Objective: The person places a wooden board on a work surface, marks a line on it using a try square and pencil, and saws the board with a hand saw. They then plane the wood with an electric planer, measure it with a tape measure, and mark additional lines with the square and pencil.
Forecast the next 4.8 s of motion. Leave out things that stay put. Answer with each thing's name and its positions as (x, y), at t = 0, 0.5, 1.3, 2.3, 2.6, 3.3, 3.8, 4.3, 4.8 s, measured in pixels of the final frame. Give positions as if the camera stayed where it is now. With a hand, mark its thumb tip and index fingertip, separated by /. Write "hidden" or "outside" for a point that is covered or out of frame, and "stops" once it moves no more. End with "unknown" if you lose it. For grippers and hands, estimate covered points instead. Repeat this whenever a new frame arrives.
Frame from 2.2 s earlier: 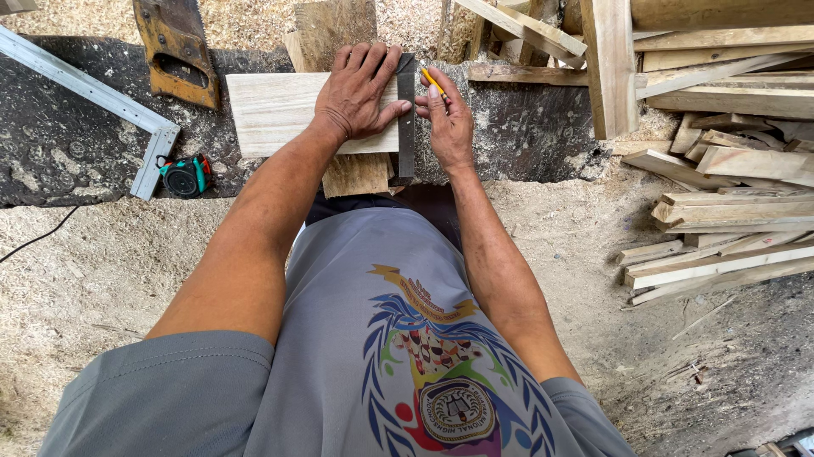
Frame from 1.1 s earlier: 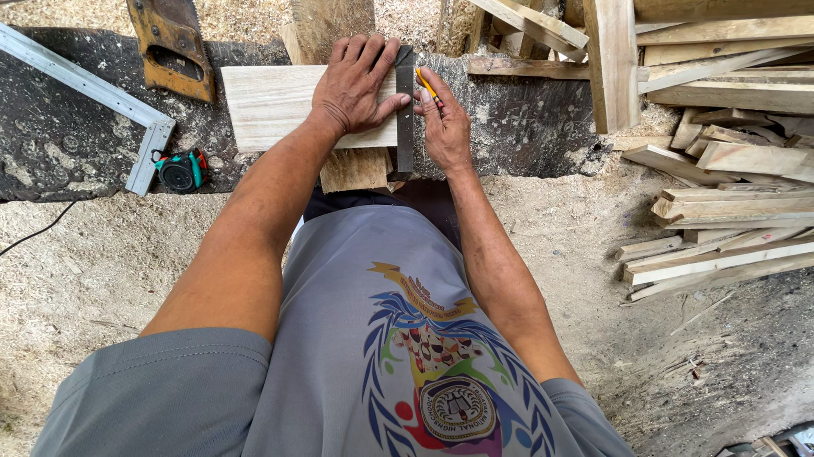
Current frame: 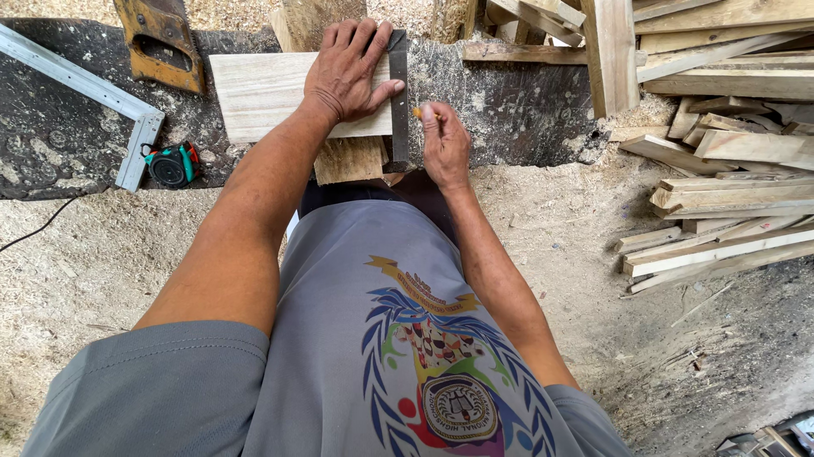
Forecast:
short wide wooden board: (303, 95) (306, 92) (304, 67) (289, 32) (294, 44) (307, 69) (304, 77) (299, 86) (302, 88)
small black-handled try square: (399, 95) (398, 98) (359, 109) (345, 44) (352, 68) (351, 103) (360, 90) (393, 82) (394, 83)
yellow pencil: (418, 113) (424, 134) hidden hidden hidden hidden hidden (447, 136) (422, 59)
left hand: (403, 84)/(384, 20) (401, 73)/(385, 12) (334, 118)/(340, 23) (316, 58)/(344, 18) (325, 78)/(346, 16) (320, 76)/(325, 44) (346, 41)/(345, 19) (378, 35)/(379, 4) (391, 54)/(376, 8)
right hand: (426, 110)/(419, 107) (411, 132)/(403, 102) (400, 65)/(399, 82) (417, 79)/(401, 61) (415, 49)/(399, 69) (414, 95)/(414, 92) (411, 109)/(406, 103) (464, 109)/(442, 114) (421, 65)/(420, 41)

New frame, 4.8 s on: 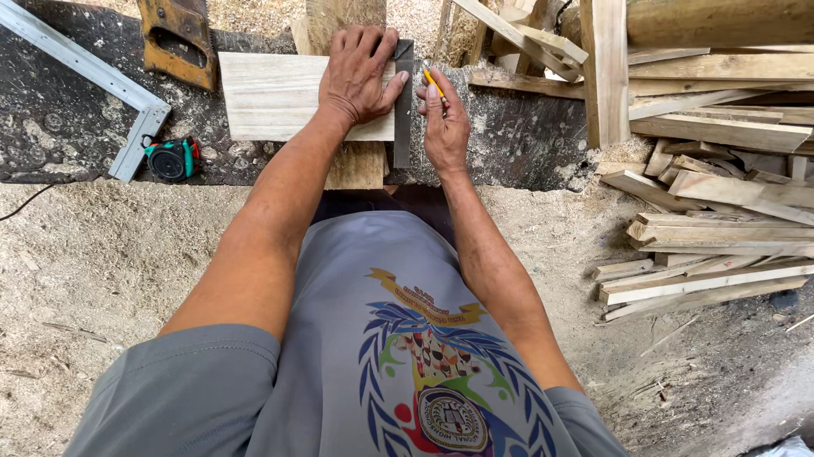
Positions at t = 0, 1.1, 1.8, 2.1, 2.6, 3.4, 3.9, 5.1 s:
short wide wooden board: (313, 98) (312, 99) (312, 99) (310, 99) (310, 97) (314, 57) (317, 57) (301, 15)
small black-handled try square: (403, 102) (402, 103) (402, 104) (402, 105) (403, 104) (419, 90) (427, 95) (424, 95)
yellow pencil: (432, 83) (422, 85) (423, 124) (423, 144) (426, 152) hidden hidden hidden
left hand: (402, 74)/(392, 31) (401, 78)/(390, 34) (402, 75)/(394, 28) (400, 73)/(397, 28) (405, 71)/(398, 25) (337, 105)/(366, 31) (337, 99)/(370, 37) (323, 27)/(338, 22)
right hand: (432, 88)/(432, 66) (417, 90)/(419, 67) (420, 129)/(417, 110) (420, 147)/(417, 130) (409, 148)/(415, 148) (415, 118)/(413, 126) (417, 129)/(413, 132) (414, 130)/(411, 131)

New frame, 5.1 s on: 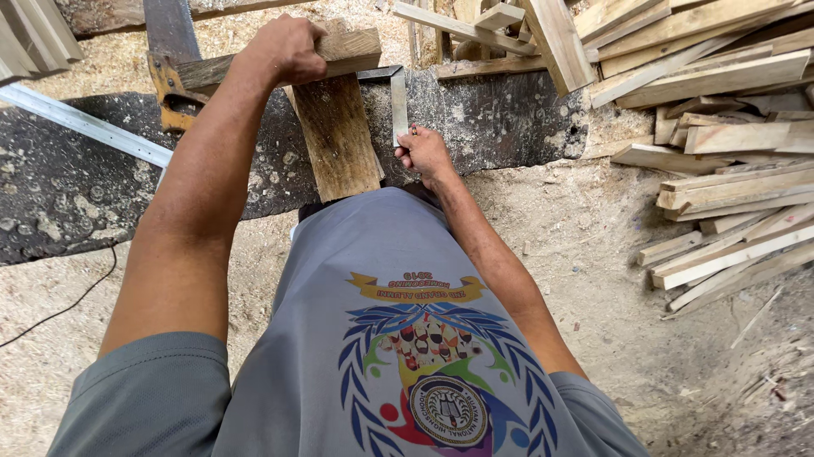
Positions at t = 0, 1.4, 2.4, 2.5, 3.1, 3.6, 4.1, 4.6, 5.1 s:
short wide wooden board: (280, 61) (282, 71) (301, 99) (299, 92) (279, 54) (278, 48) (279, 48) (283, 61) (292, 88)
left hand: (299, 65)/(312, 60) (311, 67)/(320, 53) (326, 162)/(346, 72) (317, 143)/(341, 62) (295, 58)/(315, 34) (296, 49)/(313, 27) (297, 44)/(313, 27) (309, 65)/(317, 54) (311, 64)/(316, 70)
right hand: (398, 134)/(395, 136) (399, 138)/(398, 140) (402, 141)/(402, 146) (399, 130)/(401, 136) (406, 129)/(407, 137) (406, 141)/(407, 145) (407, 139)/(411, 143) (408, 142)/(410, 144) (410, 146)/(410, 150)

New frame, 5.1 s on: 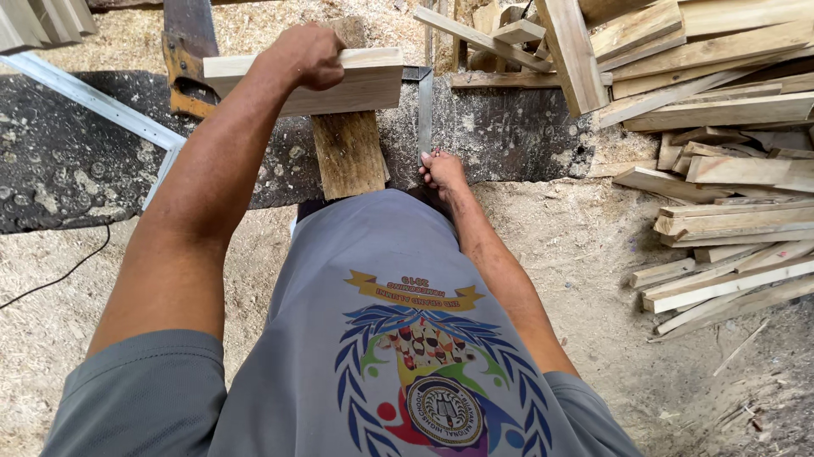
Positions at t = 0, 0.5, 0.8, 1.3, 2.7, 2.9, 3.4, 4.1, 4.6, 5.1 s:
short wide wooden board: (305, 83) (305, 85) (308, 97) (310, 106) (333, 111) (338, 119) (335, 151) (333, 114) stops
yellow pencil: hidden hidden hidden hidden (392, 177) (389, 196) (384, 232) (139, 196) hidden hidden
left hand: (327, 60)/(331, 66) (330, 68)/(325, 77) (334, 90)/(327, 94) (334, 111)/(332, 106) (334, 151)/(366, 137) (338, 165)/(367, 154) (316, 190)/(329, 180) (98, 192)/(90, 186) outside outside
right hand: (418, 151)/(418, 155) (414, 149)/(416, 159) (411, 150)/(414, 163) (413, 163)/(415, 175) (369, 177)/(377, 177) (366, 195)/(376, 199) (371, 220)/(387, 218) (159, 191)/(171, 184) outside outside

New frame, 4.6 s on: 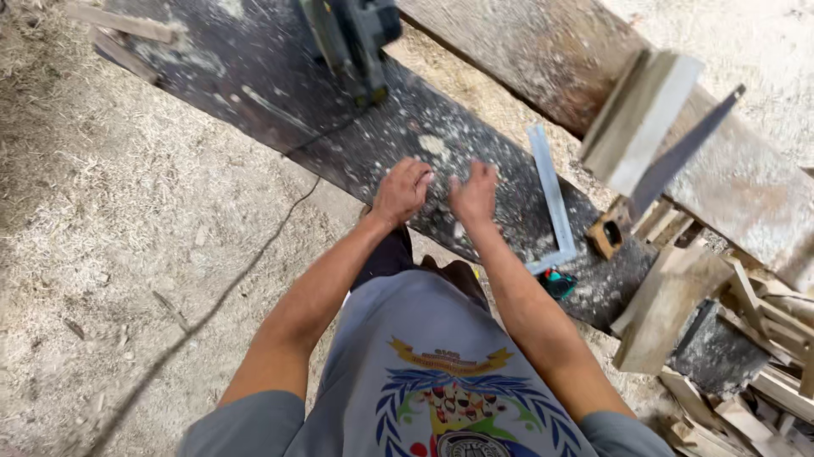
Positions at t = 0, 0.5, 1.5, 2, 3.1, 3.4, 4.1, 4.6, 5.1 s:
short wide wooden board: (669, 311) (669, 311) (669, 311) (669, 311) (620, 307) (624, 309) (624, 314) stops
electric planer: (352, 41) (349, 32) (541, 441) (549, 431) (547, 378) (552, 379) (569, 380) (571, 379) (581, 381)
left hand: (427, 176)/(428, 168) (308, 63)/(305, 56) (580, 428)/(555, 403) (627, 373)/(626, 361) (624, 346)/(631, 330) (627, 348)/(634, 333) (628, 351)/(638, 338) stops
right hand: (451, 177)/(473, 159) (331, 26)/(366, 13) (516, 436)/(529, 439) (531, 419)/(528, 429) (551, 404)/(542, 384) (555, 405)/(546, 390) (569, 406)/(557, 392) (572, 406)/(560, 394) (582, 406)/(569, 392)

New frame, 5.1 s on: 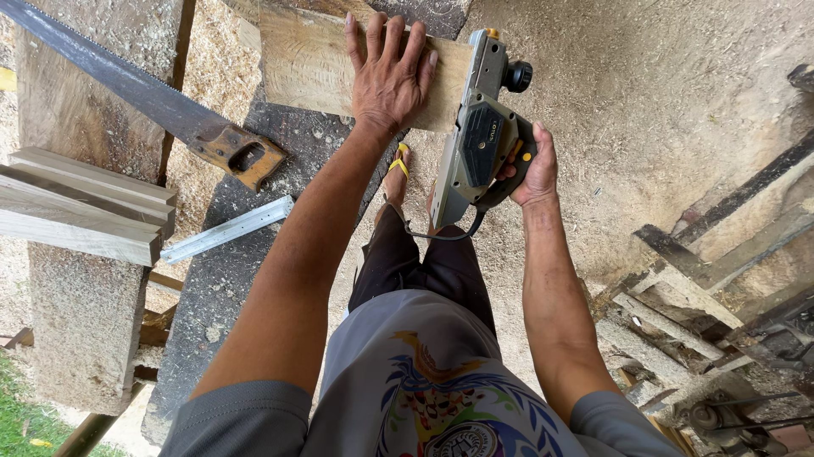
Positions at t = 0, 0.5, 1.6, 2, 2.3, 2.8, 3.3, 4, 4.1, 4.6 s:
short wide wooden board: (364, 69) (366, 71) (365, 72) (365, 72) (367, 71) (336, 42) (336, 42) (336, 42) (336, 42) (359, 30)
electric planer: (483, 133) (485, 113) (495, 80) (499, 60) (512, 55) (529, 218) (234, 318) (157, 331) stops
left hand: (431, 54)/(419, 23) (432, 56)/(418, 25) (432, 60)/(416, 30) (431, 59)/(415, 29) (431, 54)/(414, 21) (370, 99)/(360, 84) (199, 334)/(212, 334) (244, 322)/(246, 315) (256, 304)/(257, 295) (395, 188)/(391, 182)
right hand: (538, 121)/(509, 141) (545, 100)/(516, 120) (555, 67)/(522, 87) (560, 49)/(524, 67) (581, 53)/(549, 68) (513, 218)/(522, 213) (235, 329)/(243, 304) (204, 287)/(200, 276) (240, 251)/(235, 238) (439, 107)/(419, 2)

